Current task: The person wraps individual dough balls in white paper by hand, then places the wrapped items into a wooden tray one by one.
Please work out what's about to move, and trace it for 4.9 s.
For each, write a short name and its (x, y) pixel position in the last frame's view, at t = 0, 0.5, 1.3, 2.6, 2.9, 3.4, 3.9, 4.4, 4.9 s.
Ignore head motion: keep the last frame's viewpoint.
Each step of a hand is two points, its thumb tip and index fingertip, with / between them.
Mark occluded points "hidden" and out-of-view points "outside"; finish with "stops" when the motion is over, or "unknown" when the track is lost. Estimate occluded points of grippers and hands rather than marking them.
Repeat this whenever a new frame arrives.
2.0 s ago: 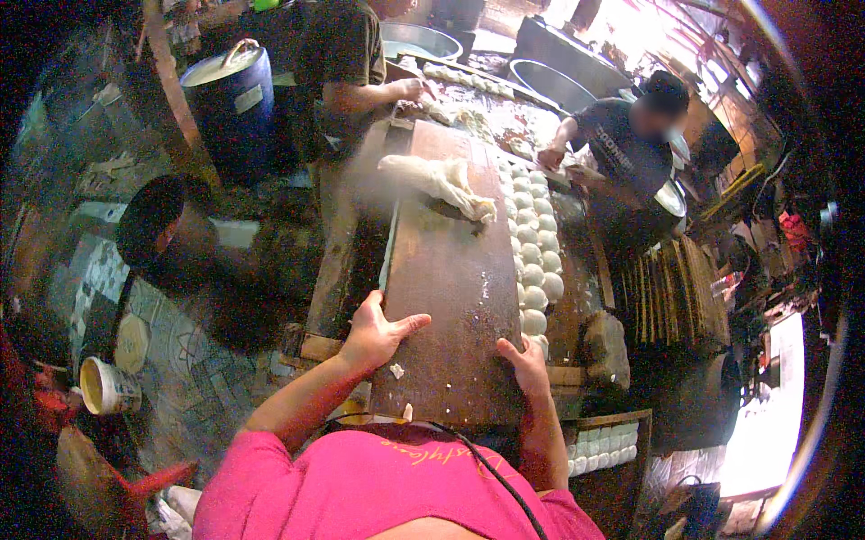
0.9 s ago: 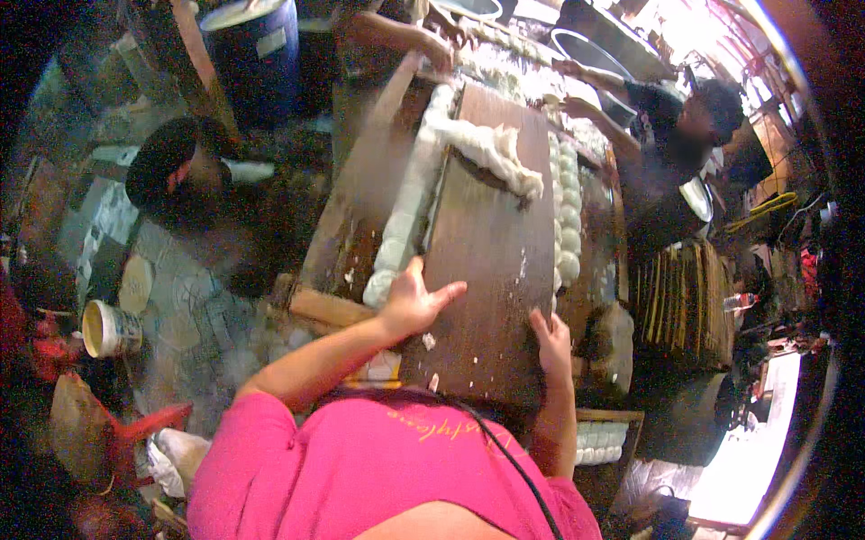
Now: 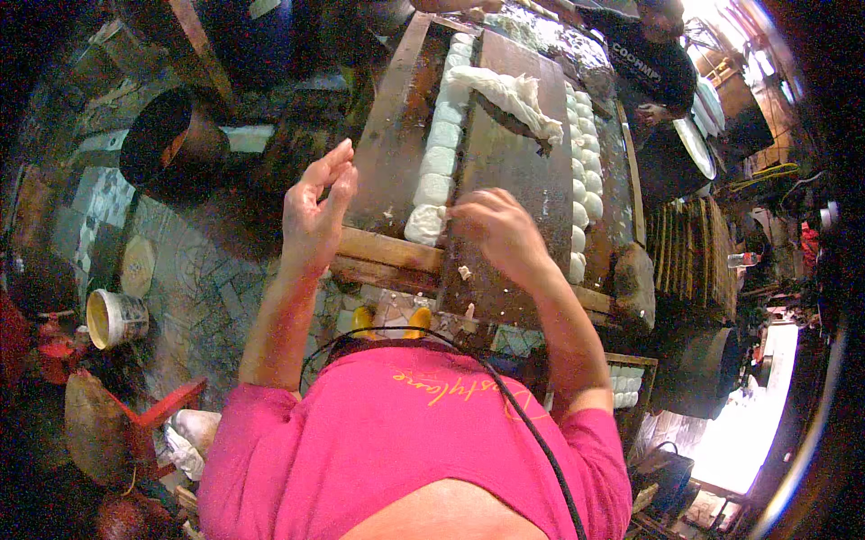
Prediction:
wrapped dough ball with rumpled top: (426, 224) (426, 224) (543, 240) (539, 231) stops
white dough ball: (434, 190) (434, 190) (434, 190) (387, 200) (414, 196) (601, 399) (582, 402) (560, 388) (546, 358)
thin white wrapping sheets: hidden hidden hidden hidden hidden (590, 388) (572, 387) (548, 375) (532, 357)
left hand: (354, 173)/(348, 148) (280, 232)/(284, 209) (446, 327)/(455, 297) (398, 324)/(414, 298) (395, 330)/(411, 305) (557, 400)/(566, 389) (576, 350)/(588, 374) (562, 368)/(570, 343) (531, 308)/(555, 313)
right hand: (466, 226)/(462, 214) (436, 239)/(416, 214) (511, 242)/(519, 227) (393, 192)/(411, 189) (426, 191)/(427, 173) (584, 392)/(607, 379) (616, 402)/(615, 401) (576, 376)/(581, 367) (496, 407)/(502, 404)

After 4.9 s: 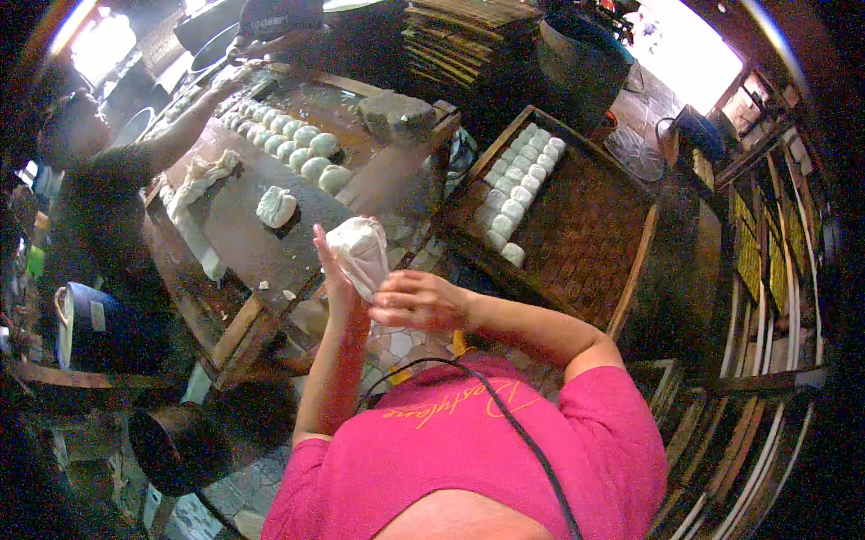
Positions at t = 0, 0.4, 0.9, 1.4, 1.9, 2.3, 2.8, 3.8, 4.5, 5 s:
white dough ball: (355, 246) (365, 255) (357, 249) (372, 237) (412, 247) (483, 251) (514, 246) hidden (522, 244) (522, 244)
white dough ball: (214, 267) (214, 267) (214, 267) (214, 267) (214, 267) (214, 267) (214, 267) (214, 267) (297, 237) (502, 193)
thin white wrapping sheets: (359, 256) (366, 268) (361, 262) (367, 252) (385, 255) (378, 271) (409, 260) (211, 444) (226, 357) (475, 235)
left hand: (315, 241)/(347, 216) (327, 245)/(354, 216) (327, 241)/(340, 216) (349, 233)/(353, 208) (367, 238)/(390, 235) (352, 249)/(372, 239) (388, 240)/(399, 234) (191, 457)/(191, 429) (195, 370)/(209, 332) (445, 210)/(471, 214)
right hand: (391, 311)/(379, 306) (385, 267)/(384, 249) (385, 256)/(383, 239) (389, 201)/(375, 185) (425, 213)/(400, 235) (494, 233)/(480, 238) (527, 234)/(523, 236) (231, 254)/(213, 258) (291, 231)/(290, 216) (490, 200)/(500, 191)

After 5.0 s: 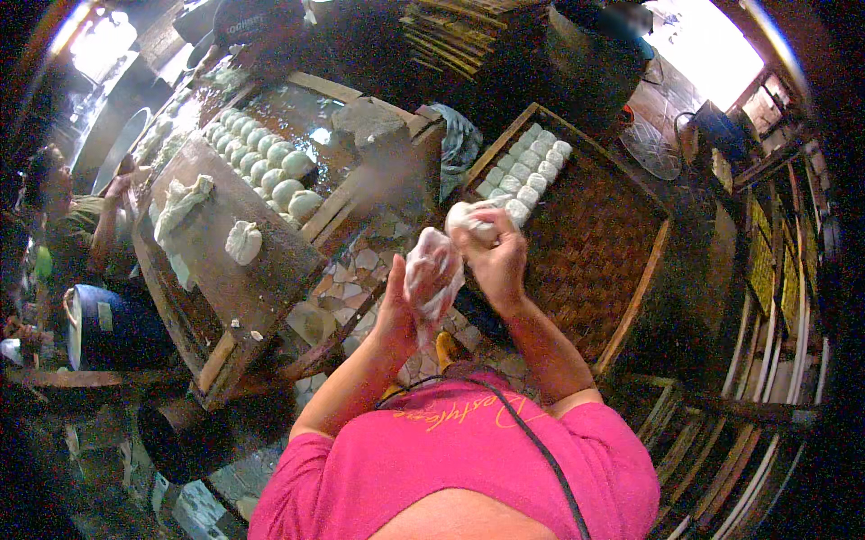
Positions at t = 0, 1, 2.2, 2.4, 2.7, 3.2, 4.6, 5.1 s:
white dough ball: (469, 223) (296, 321) (279, 310) (266, 312) (279, 318) (318, 328) (516, 246) (527, 239)
thin white wrapping sheets: (432, 277) (317, 330) (300, 329) (298, 327) (303, 327) (324, 333) (371, 302) (261, 330)
left hand: (392, 255)/(432, 249) (318, 318)/(319, 289) (253, 310)/(292, 282) (244, 310)/(275, 280) (253, 308)/(290, 283) (288, 323)/(319, 296) (330, 286)/(357, 275) (213, 334)/(239, 314)
right hand: (453, 234)/(465, 222) (288, 321)/(284, 306) (321, 364)/(308, 358) (337, 377)/(329, 370) (309, 328)/(299, 314) (274, 234)/(259, 218) (529, 233)/(524, 236) (517, 246)/(543, 235)

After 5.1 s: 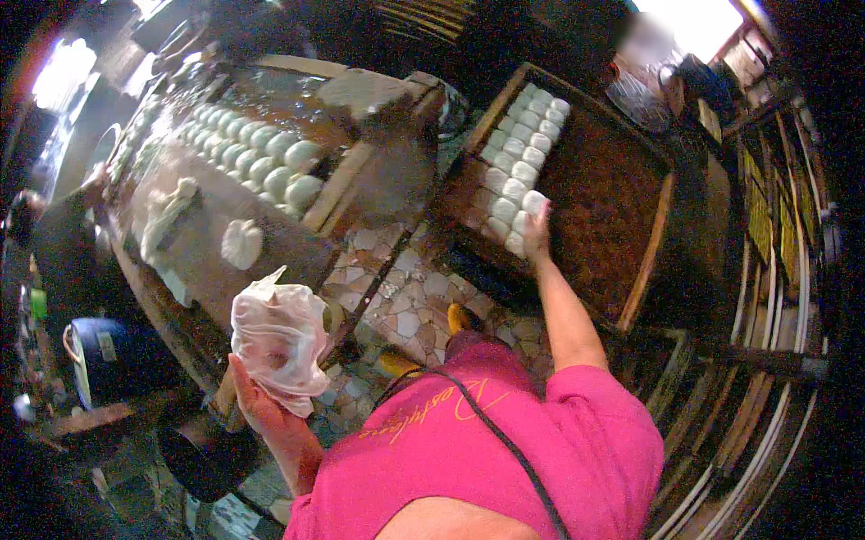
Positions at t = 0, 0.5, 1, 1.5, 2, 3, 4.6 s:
white dough ball: (534, 202) (550, 218) (567, 235) (585, 255) stops
white dough ball: (179, 306) (179, 306) (196, 285) (288, 427) outside (209, 483) (410, 350)
thin white wrapping sheets: (280, 340) (197, 430) (225, 475) (220, 499) outside (238, 457) (334, 448)
left hand: (228, 356)/(251, 326) (180, 449)/(179, 416) (215, 497)/(208, 470) (198, 511)/(197, 475) outside/(381, 532) (190, 452)/(223, 407) (289, 449)/(332, 397)
right hand: (526, 211)/(550, 197) (207, 271)/(190, 272) (204, 283)/(188, 277) (295, 414)/(294, 354) outside (217, 476)/(205, 472) (444, 301)/(403, 320)

